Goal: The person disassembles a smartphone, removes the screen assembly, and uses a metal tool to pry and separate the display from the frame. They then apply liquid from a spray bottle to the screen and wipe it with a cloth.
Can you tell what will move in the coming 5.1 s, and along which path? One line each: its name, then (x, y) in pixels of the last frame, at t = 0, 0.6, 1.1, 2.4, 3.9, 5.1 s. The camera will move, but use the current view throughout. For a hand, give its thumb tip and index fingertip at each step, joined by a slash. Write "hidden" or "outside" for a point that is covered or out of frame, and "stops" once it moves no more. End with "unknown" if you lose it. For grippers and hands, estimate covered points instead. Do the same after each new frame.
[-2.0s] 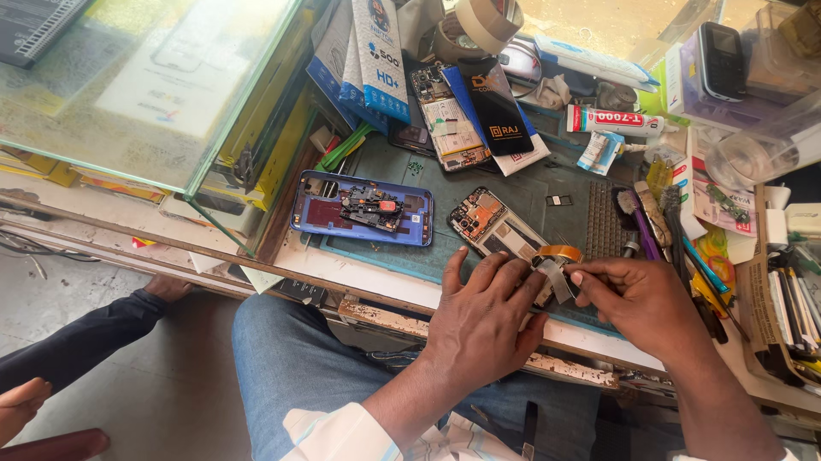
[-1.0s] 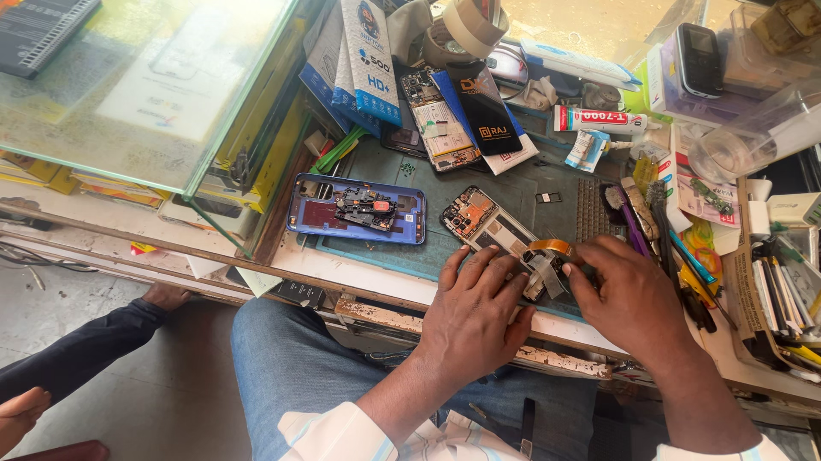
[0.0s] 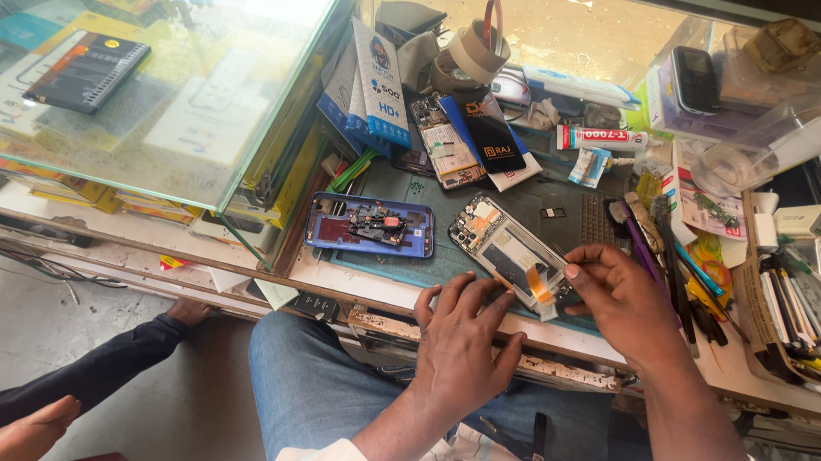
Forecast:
smartphone frame with exposed circuit board: (509, 254) (525, 251) (471, 323) (481, 328) (456, 403) (456, 407)
left hand: (516, 335)/(508, 292) (487, 282)/(458, 242) (450, 289)/(458, 279) (497, 361)/(442, 256) (447, 375)/(445, 314) (448, 369)/(450, 320)
right hand: (570, 271)/(565, 264) (594, 292)/(589, 273) (524, 400)/(531, 372) (504, 370)/(512, 350) (505, 363)/(494, 350) (500, 367)/(498, 345)

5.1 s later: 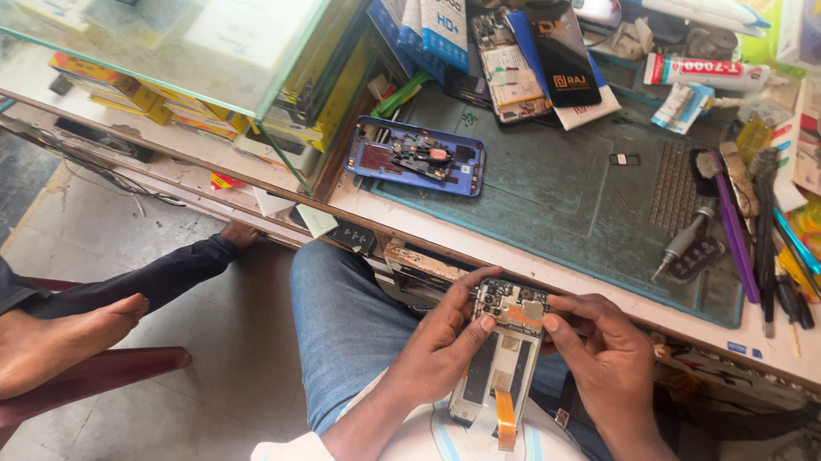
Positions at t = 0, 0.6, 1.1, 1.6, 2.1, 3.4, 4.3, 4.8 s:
smartphone frame with exposed circuit board: (498, 359) (496, 353) (493, 349) (491, 347) (488, 346) (499, 311) (461, 337) (467, 335)
left hand: (493, 320)/(499, 271) (495, 314)/(500, 271) (490, 312)/(489, 268) (486, 311)/(486, 267) (481, 309)/(482, 263) (530, 336)/(489, 263) (457, 295)/(489, 275) (427, 278)/(502, 281)
right hand: (549, 325)/(549, 302) (550, 317)/(545, 291) (536, 354)/(540, 286) (532, 348)/(536, 285) (537, 338)/(539, 285) (499, 368)/(522, 295) (642, 267)/(650, 239) (624, 220)/(636, 213)

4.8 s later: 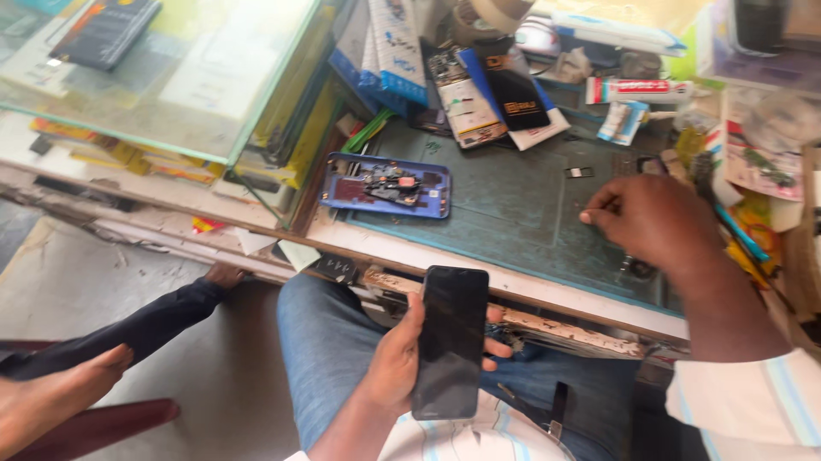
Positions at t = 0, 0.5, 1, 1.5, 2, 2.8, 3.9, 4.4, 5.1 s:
smartphone frame with exposed circuit board: (449, 343) (459, 347) (459, 353) (468, 363) (470, 364) (477, 375) (460, 342) (462, 288) (456, 284)
black phone display panel: (452, 343) (461, 347) (462, 353) (471, 363) (472, 364) (479, 375) (462, 342) (464, 287) (458, 283)
small thin metal blade: hidden hidden (515, 274) (484, 299) (486, 300) (493, 314) (516, 319) (491, 367) (474, 370)
left hand: (407, 293)/(479, 289) (420, 301)/(486, 298) (431, 302)/(496, 307) (452, 318)/(500, 307) (448, 323)/(501, 326) (460, 327)/(513, 330) (426, 293)/(495, 298) (405, 242)/(494, 242) (393, 247)/(477, 234)
right hand: (587, 223)/(597, 215) (580, 222)/(591, 212) (529, 289)/(523, 271) (501, 310)/(494, 296) (505, 313)/(501, 296) (516, 322)/(509, 310) (530, 321)/(528, 304) (506, 372)/(502, 357) (485, 387)/(486, 370)

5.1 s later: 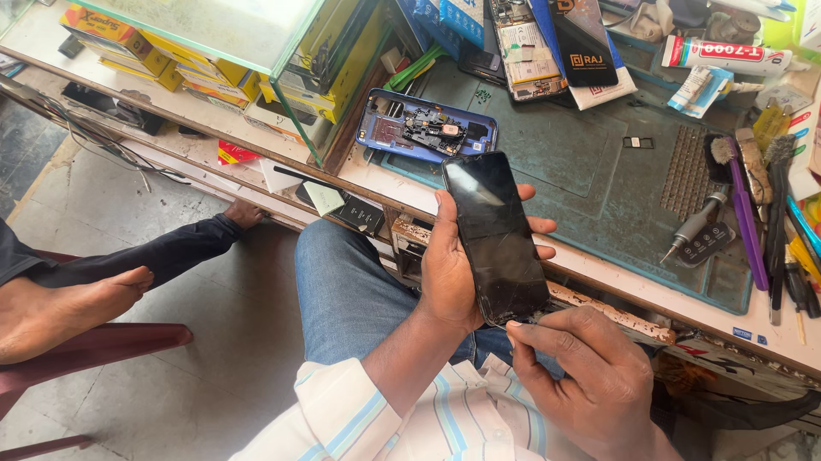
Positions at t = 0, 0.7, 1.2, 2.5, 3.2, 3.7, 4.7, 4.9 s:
smartphone frame with exposed circuit board: (495, 239) (497, 243) (516, 225) (503, 223) (505, 220) (524, 214) (533, 215) (534, 217)
black phone display panel: (498, 239) (503, 235) (524, 216) (512, 213) (517, 209) (532, 204) (542, 208) (543, 210)
small thin metal blade: (505, 327) (541, 305) (586, 275) (554, 303) (576, 291) (603, 287) (612, 270) (611, 269)
left hand: (433, 194)/(524, 190) (431, 199)/(506, 182) (482, 187)/(478, 170) (495, 217)/(470, 155) (520, 210)/(462, 159) (566, 235)/(481, 156) stops
right hand: (515, 345)/(520, 327) (540, 314)/(551, 310) (582, 284)/(595, 285) (563, 317)/(571, 309) (575, 298)/(591, 300) (596, 292)/(616, 291) (609, 278)/(626, 284) (611, 279)/(626, 285)

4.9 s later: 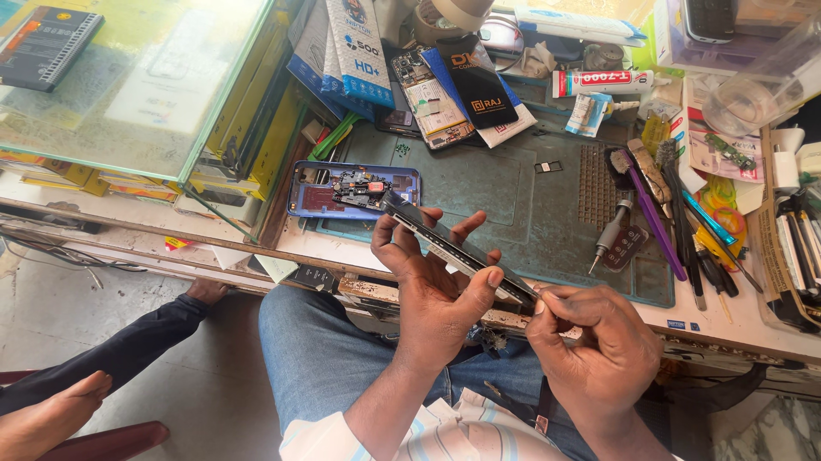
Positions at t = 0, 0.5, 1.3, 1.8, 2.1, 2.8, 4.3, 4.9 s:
smartphone frame with exposed circuit board: (458, 259) (453, 255) (470, 270) (475, 270) (475, 270) (477, 275) (476, 273) (505, 307)
black phone display panel: (464, 251) (459, 249) (479, 263) (483, 264) (483, 264) (483, 269) (481, 269) (513, 302)
left hand: (494, 273)/(406, 209) (486, 272)/(398, 208) (506, 295)/(438, 215) (510, 298)/(444, 217) (509, 297)/(442, 218) (507, 298)/(444, 221) (526, 319)/(460, 237) (537, 340)/(476, 242)
right hand: (539, 303)/(551, 308) (541, 318)/(548, 310) (726, 230)/(731, 209) (760, 255)/(762, 236) (742, 280)/(745, 260) (733, 273)/(746, 251) (515, 337)/(506, 315) (538, 296)/(534, 282)

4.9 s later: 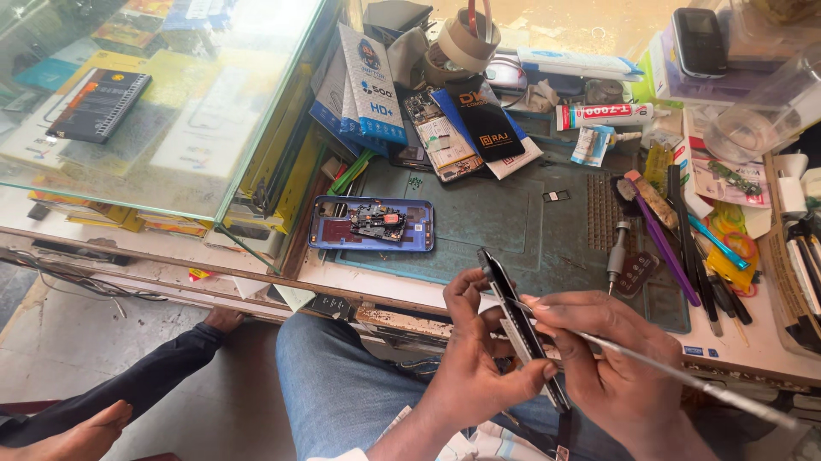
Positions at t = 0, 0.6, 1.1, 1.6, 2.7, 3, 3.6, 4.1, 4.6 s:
smartphone frame with exposed circuit board: (518, 333) (501, 367) (519, 406) (522, 413) (496, 388) (476, 369) (504, 321) (503, 319) (493, 312)
black phone display panel: (526, 328) (511, 364) (533, 407) (535, 413) (509, 386) (495, 369) (516, 319) (525, 312) (552, 305)
long metal pry tool: (654, 365) (668, 322) (641, 268) (647, 272) (692, 234) (720, 266) (698, 294) stops
left hand: (551, 366)/(487, 269) (516, 414)/(495, 304) outside/(516, 362) outside/(521, 364) (500, 447)/(499, 330) (492, 407)/(483, 299) (525, 364)/(488, 253) (526, 364)/(485, 252) (518, 355)/(475, 247)
right hand: (550, 322)/(545, 309) (603, 320)/(597, 308) (604, 313)/(580, 315) (584, 332)/(569, 331) (665, 274)/(683, 295) (715, 296)/(743, 314) (524, 384)/(521, 329) (526, 373)/(529, 305) (541, 376)/(543, 303)

